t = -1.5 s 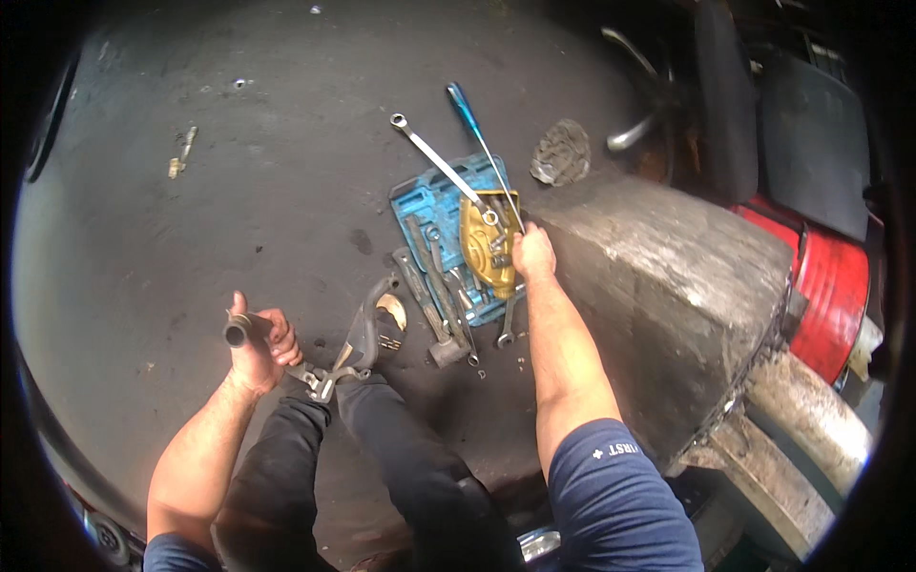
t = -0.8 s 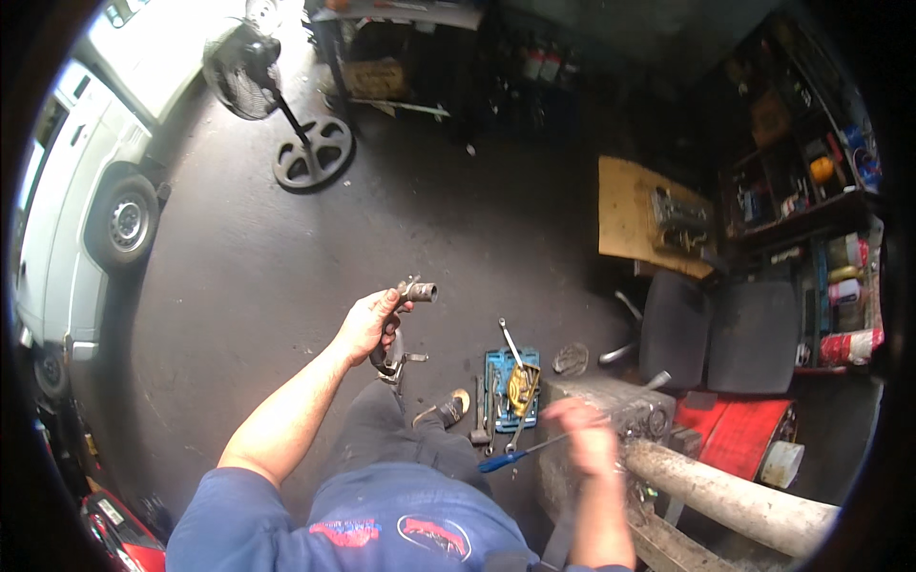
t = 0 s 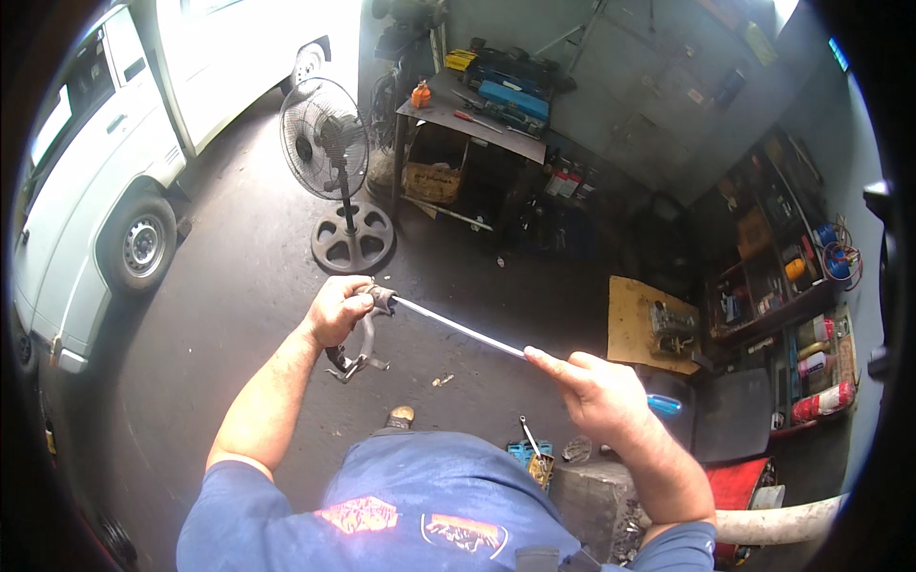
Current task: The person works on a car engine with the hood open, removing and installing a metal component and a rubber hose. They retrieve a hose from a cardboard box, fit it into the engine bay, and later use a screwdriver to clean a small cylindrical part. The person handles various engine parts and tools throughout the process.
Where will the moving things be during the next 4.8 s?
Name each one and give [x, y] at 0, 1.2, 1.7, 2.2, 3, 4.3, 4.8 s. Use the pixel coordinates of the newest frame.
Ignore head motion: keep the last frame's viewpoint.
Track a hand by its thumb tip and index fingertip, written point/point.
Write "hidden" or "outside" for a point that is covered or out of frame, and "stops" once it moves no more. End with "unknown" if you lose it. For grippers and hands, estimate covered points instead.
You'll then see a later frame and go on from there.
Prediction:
bent metal coolant pipe with rubber hose: [345, 365] [347, 343] [323, 340] [340, 348] [292, 407] [79, 429] [59, 404]
long blue-handled screwdriver: [524, 356] [491, 388] [508, 368] [459, 396] [457, 425] [122, 351] [80, 333]
left hand: [370, 303]/[375, 309] [350, 289]/[360, 297] [382, 314]/[371, 306] [323, 276]/[328, 293] [301, 326]/[312, 351] [68, 413]/[81, 429] [39, 378]/[53, 391]
right hand: [566, 385]/[534, 352] [526, 419]/[507, 400] [547, 406]/[517, 366] [491, 425]/[466, 409] [500, 452]/[467, 421] [132, 364]/[129, 360] [90, 324]/[78, 324]

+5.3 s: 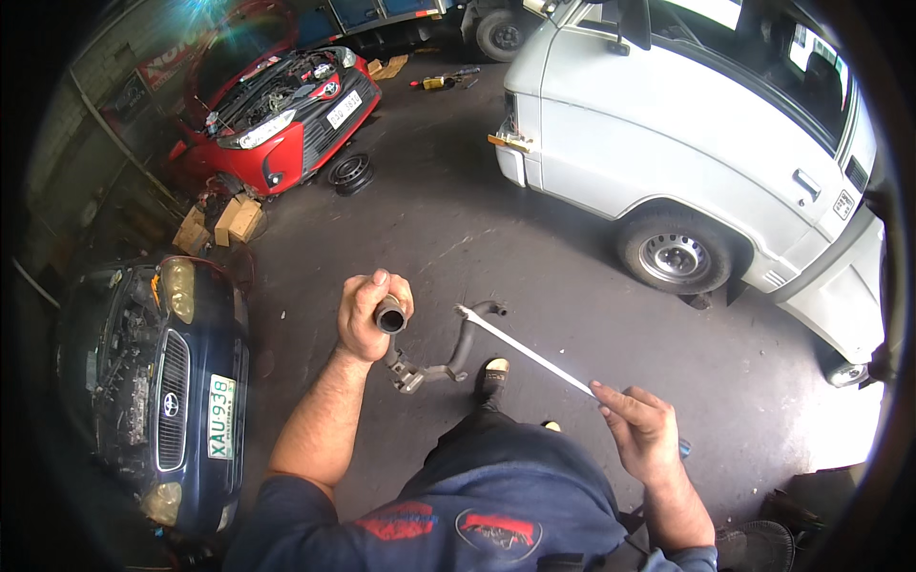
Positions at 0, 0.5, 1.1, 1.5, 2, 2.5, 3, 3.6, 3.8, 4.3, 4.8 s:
bent metal coolant pipe with rubber hose: [406, 376] [406, 358] [387, 365] [351, 335] [400, 357] [396, 357] [391, 366] [404, 358] [401, 322] [424, 348] [373, 371]
long blue-handled screwdriver: [575, 383] [582, 353] [567, 339] [613, 340] [601, 372] [596, 375] [578, 344] [572, 331] [564, 330] [568, 366] [572, 350]
left hand: [373, 274]/[396, 318] [379, 244]/[398, 291] [421, 266]/[411, 297] [313, 243]/[336, 279] [326, 241]/[379, 293] [308, 242]/[358, 297] [366, 226]/[386, 291] [404, 237]/[406, 290] [325, 215]/[364, 262] [341, 231]/[386, 289] [446, 274]/[416, 322]
right hand: [602, 412]/[593, 384] [614, 378]/[596, 346] [578, 359]/[548, 328] [628, 368]/[620, 348] [619, 391]/[613, 375] [613, 393]/[606, 377] [609, 370]/[593, 337] [579, 347]/[556, 319] [584, 353]/[571, 327] [603, 393]/[589, 361] [593, 373]/[560, 337]

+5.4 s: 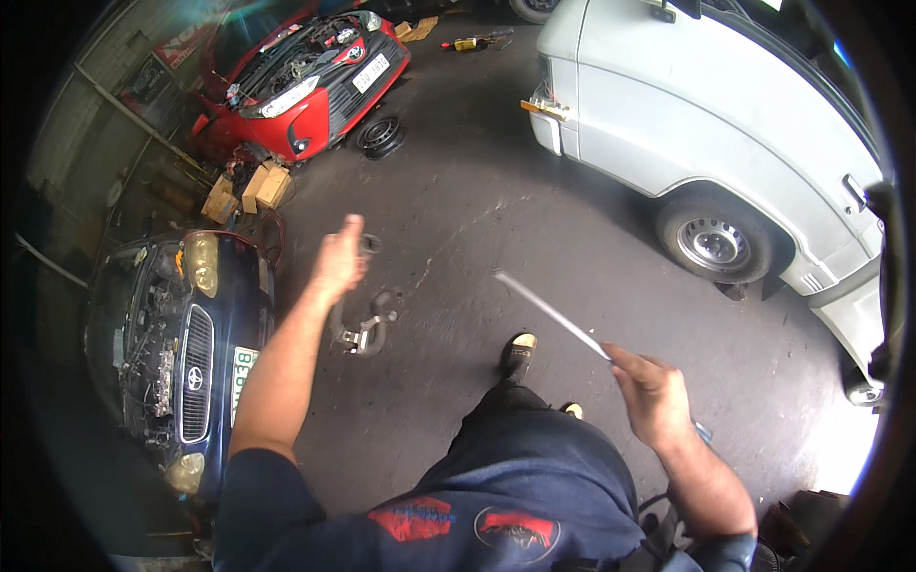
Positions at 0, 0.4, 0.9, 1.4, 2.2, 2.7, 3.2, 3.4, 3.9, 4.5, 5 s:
bent metal coolant pipe with rubber hose: [355, 337] [399, 374] [395, 387] [390, 419] [381, 380] [361, 372] [359, 381] [344, 424] [438, 336] [429, 250] [424, 381]
long blue-handled screwdriver: [598, 349] [607, 331] [592, 339] [574, 350] [556, 404] [555, 398] [533, 376] [550, 384] [551, 374] [537, 393] [590, 406]
left hand: [363, 214]/[363, 265] [311, 227]/[336, 290] [270, 236]/[302, 282] [248, 261]/[315, 331] [282, 274]/[344, 320] [332, 280]/[359, 313] [402, 298]/[389, 325] [429, 325]/[412, 362] [442, 317]/[426, 331] [450, 306]/[439, 305] [335, 242]/[382, 297]
right hand: [610, 369]/[603, 346] [580, 383]/[586, 346] [567, 391]/[569, 369] [572, 387]/[567, 351] [582, 422]/[582, 397] [576, 417]/[574, 398] [533, 388]/[530, 377] [547, 398]/[541, 380] [541, 386]/[538, 367] [552, 397]/[538, 397] [608, 428]/[604, 414]

